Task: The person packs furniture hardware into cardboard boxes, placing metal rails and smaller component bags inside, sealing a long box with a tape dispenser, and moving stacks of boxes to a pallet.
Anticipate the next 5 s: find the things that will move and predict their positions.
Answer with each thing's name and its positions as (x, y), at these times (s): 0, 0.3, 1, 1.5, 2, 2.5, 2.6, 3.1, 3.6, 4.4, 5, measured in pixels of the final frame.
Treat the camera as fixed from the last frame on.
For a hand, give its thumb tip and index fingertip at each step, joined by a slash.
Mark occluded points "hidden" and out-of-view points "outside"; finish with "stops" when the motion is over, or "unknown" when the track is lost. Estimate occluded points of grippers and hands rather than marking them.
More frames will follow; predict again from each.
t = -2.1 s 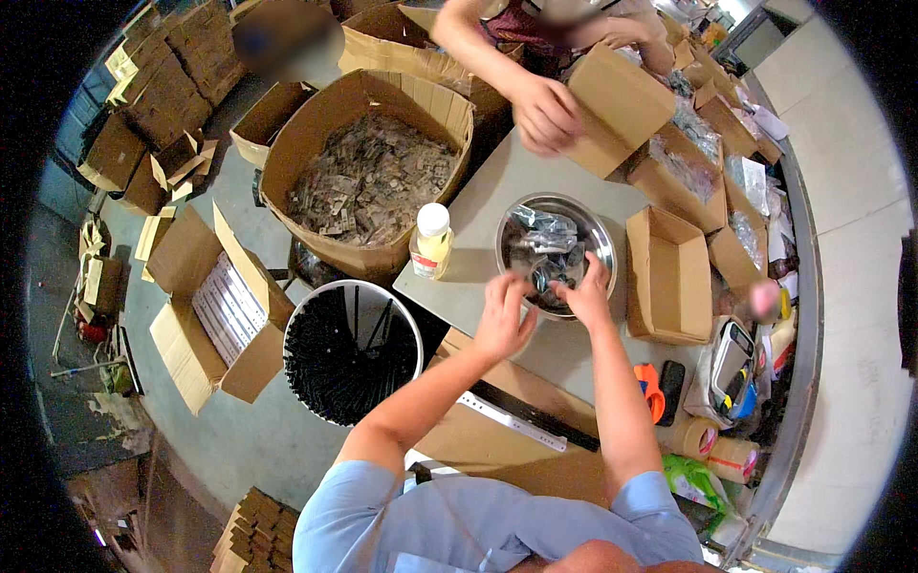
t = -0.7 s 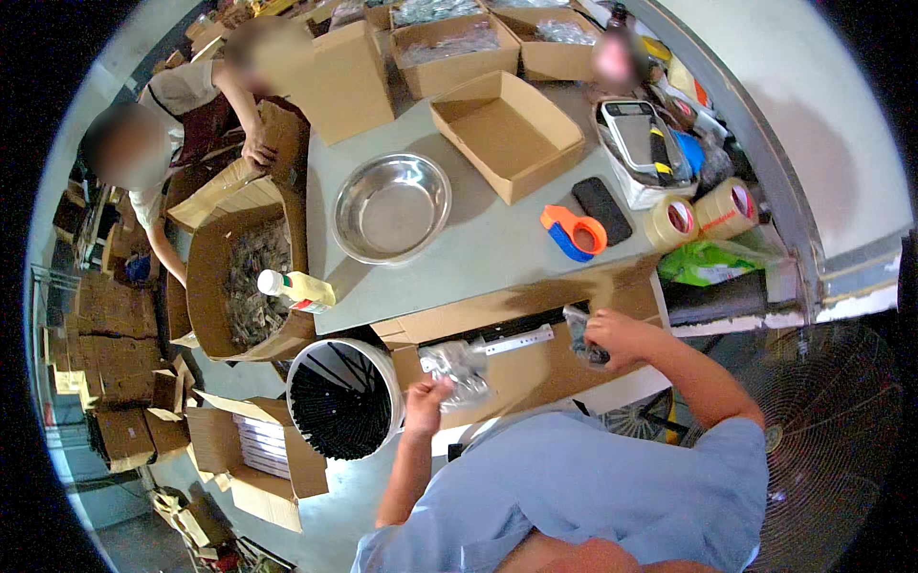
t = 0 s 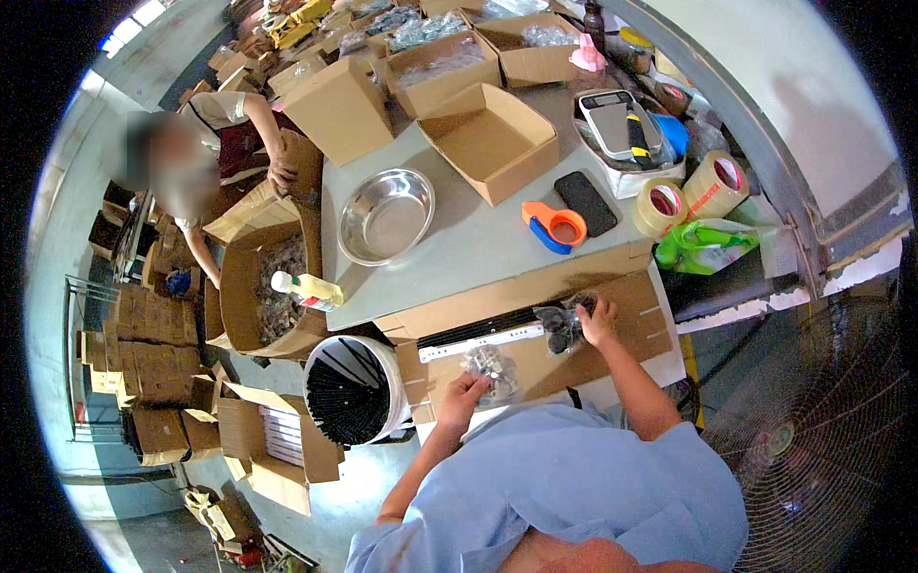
clear bag of silver hardware: (489, 372) (534, 355) (499, 351) (510, 375) (505, 381) (505, 381) (505, 381) (505, 381) (505, 381) (505, 381) (497, 373)
bag of black casters: (558, 327) (556, 322) (556, 322) (556, 322) (559, 324) (551, 338) (548, 340) (547, 340) (546, 348) (562, 325) (561, 316)
bag of black casters: (582, 307) (582, 313) (583, 309) (609, 303) stops
left hand: (487, 381)/(491, 382) (519, 364)/(530, 364) (493, 352)/(495, 352) (505, 374)/(505, 362) (540, 341)/(531, 322) (537, 342)/(541, 332) (546, 350)/(545, 335) (540, 347)/(537, 336) (540, 345)/(536, 338) (485, 343)/(488, 332) (486, 388)/(480, 360)
right hand: (575, 307)/(598, 300) (546, 346)/(544, 329) (598, 305)/(601, 281) (574, 314)/(580, 300) (563, 338)/(576, 296) (557, 365)/(563, 337) (552, 368)/(560, 342) (549, 370)/(558, 344) (551, 378)/(559, 346) (580, 301)/(586, 283) (522, 375)/(509, 366)

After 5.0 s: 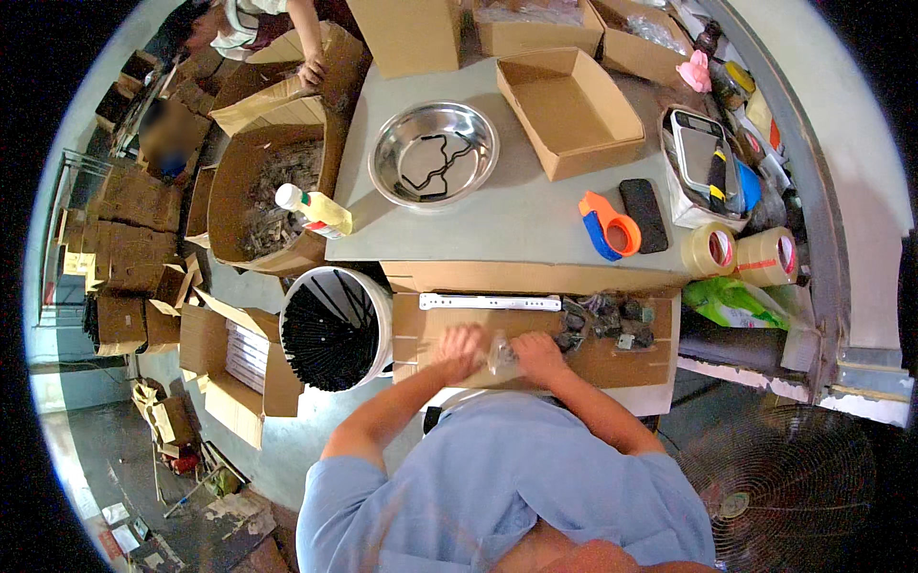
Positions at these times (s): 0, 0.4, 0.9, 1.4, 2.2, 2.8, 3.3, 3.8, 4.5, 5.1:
long cardboard box: (531, 324) (531, 324) (532, 318) (522, 313) (523, 316) (520, 315) (533, 314) (539, 311) (536, 309) (518, 309)
clear bag of silver hardware: (501, 355) (514, 354) (529, 352) hidden hidden hidden (545, 343) (545, 343) (545, 343) hidden
bunch of black curved handles: (433, 163) (433, 163) (433, 163) (433, 163) (417, 161) (437, 140) (603, 298) (614, 306) (625, 320) (625, 320)
left hand: (480, 362)/(483, 332) (516, 377)/(535, 345) (498, 374)/(526, 343) (533, 356)/(537, 344) (542, 355)/(546, 350) (540, 357)/(545, 349) (524, 358)/(535, 335) (519, 361)/(527, 334) (523, 360)/(532, 336) (529, 359)/(547, 342)
right hand: (520, 360)/(509, 347) (524, 373)/(529, 330) (555, 372)/(549, 337) (528, 267)/(530, 255) (439, 164)/(449, 139) (445, 150)/(450, 150) (613, 310)/(618, 303) (607, 325)/(613, 310) (580, 332)/(571, 307) (461, 188)/(461, 194)

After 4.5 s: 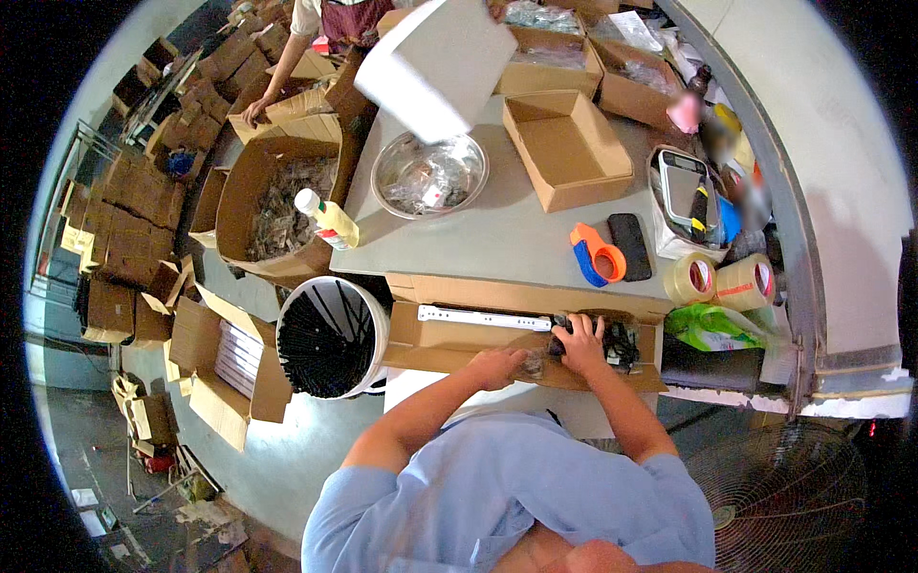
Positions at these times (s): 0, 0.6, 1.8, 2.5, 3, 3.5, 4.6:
stainless steel bowl: (429, 172) (429, 172) (525, 324) (478, 204) stops
clear bags of screws and dowels: (429, 183) (429, 183) (429, 183) (489, 342) (492, 338) (488, 337) (508, 328)
left hand: (510, 380)/(519, 358) (516, 379)/(534, 364) (506, 376)/(519, 362) (468, 331)/(454, 339) (441, 319)/(430, 323) (474, 349)/(469, 315) (465, 365)/(461, 306)
right hand: (565, 357)/(557, 332) (460, 215)/(459, 221) (591, 338)/(587, 302) (527, 235)/(535, 229) (556, 324)/(557, 306) (510, 351)/(510, 319) (544, 345)/(551, 315)

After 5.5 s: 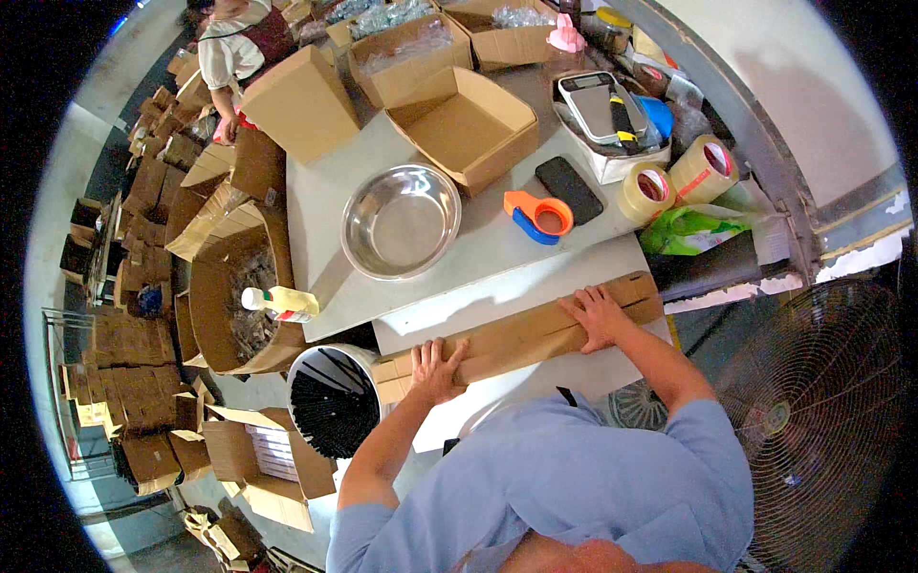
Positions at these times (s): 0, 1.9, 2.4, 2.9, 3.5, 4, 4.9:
long cardboard box: (519, 337) (512, 340) (521, 333) (521, 336) (513, 334) (504, 337) (503, 326)
orange and blue tape dispenser: (538, 216) (594, 294) (605, 369) (609, 399) (434, 349) (463, 417) (519, 323)
left hand: (465, 386)/(465, 341) (573, 343)/(576, 312) (572, 345)/(575, 315) (597, 330)/(600, 295) (441, 389)/(443, 363) (443, 387)/(443, 359) (467, 369)/(456, 339)
right hand: (585, 350)/(560, 300) (597, 286)/(591, 274) (606, 366)/(602, 344) (610, 392)/(608, 371) (441, 347)/(437, 325) (465, 401)/(462, 380) (518, 370)/(502, 341)

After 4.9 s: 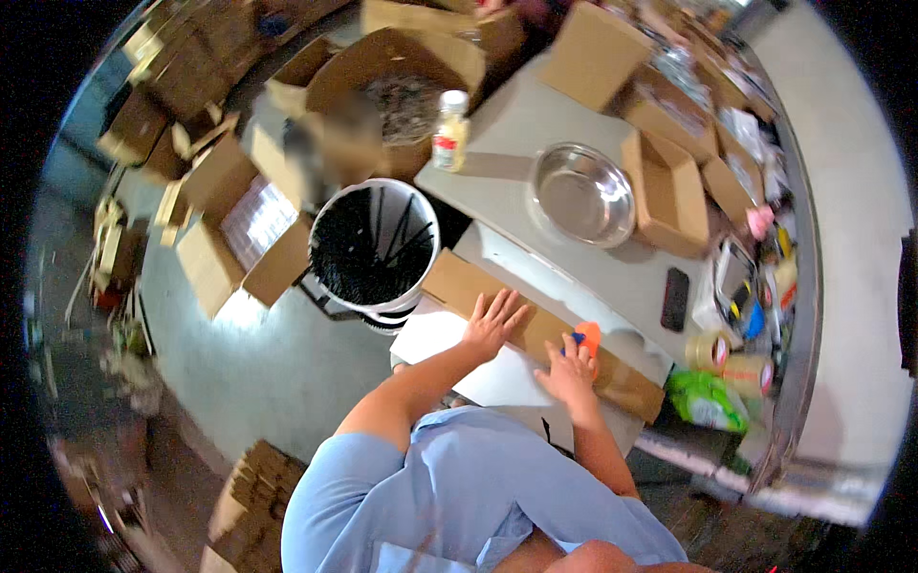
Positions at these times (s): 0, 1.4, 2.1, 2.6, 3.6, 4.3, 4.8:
orange and blue tape dispenser: (582, 342) (574, 369) (505, 300) (475, 290) (506, 313) stops
left hand: (497, 333)/(522, 305) (469, 291)/(451, 288) (471, 288)/(466, 290) (463, 270)/(468, 278) (463, 296)/(446, 265) (490, 306)/(471, 282) (480, 303)/(461, 289)
right hand: (539, 372)/(549, 341) (542, 329)/(550, 312) (513, 329)/(523, 293) (499, 314)/(492, 281) (533, 333)/(516, 301) stops

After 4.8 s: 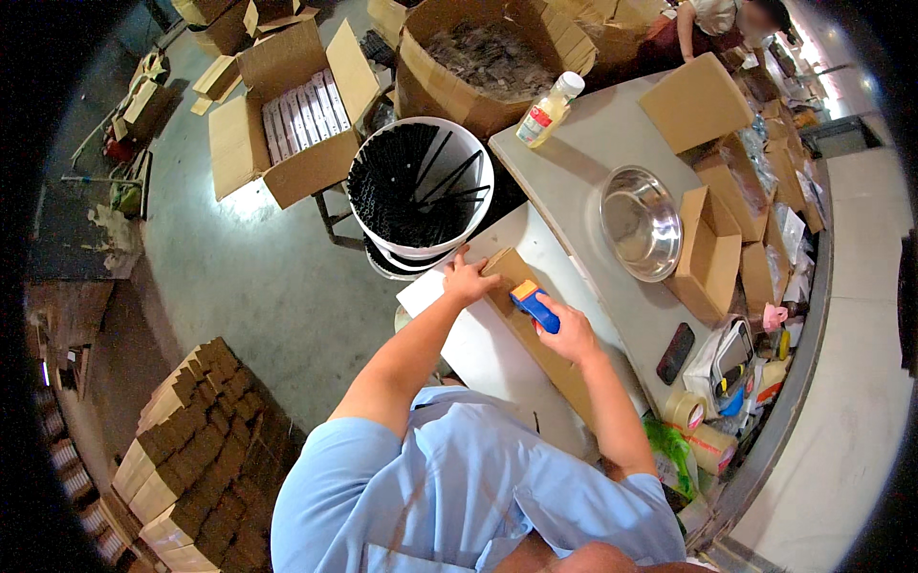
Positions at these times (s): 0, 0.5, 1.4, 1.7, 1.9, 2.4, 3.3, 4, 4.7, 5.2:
long cardboard box: (552, 344) (561, 350) (511, 390) (518, 388) (524, 379) (521, 371) (515, 365) (506, 358) (477, 389) (471, 382)
orange and blue tape dispenser: (535, 307) (581, 341) (645, 468) (645, 468) (645, 468) (645, 468) (645, 468) (645, 468) (645, 468) (634, 468)
left hand: (499, 280)/(484, 259) (493, 322)/(526, 270) (509, 360)/(518, 343) (560, 415)/(592, 402) (565, 409)/(587, 397) (564, 401)/(586, 397) (553, 395)/(571, 393) (547, 394)/(554, 385) (512, 427)/(522, 421) (517, 418)/(515, 415)
right hand: (544, 330)/(540, 295) (567, 366)/(561, 331) (550, 433)/(567, 444) (548, 408)/(571, 422) (556, 401)/(575, 416) (557, 393)/(563, 411) (543, 396)/(544, 408) (534, 391)/(536, 401) (503, 426)/(498, 439) (508, 407)/(515, 406)

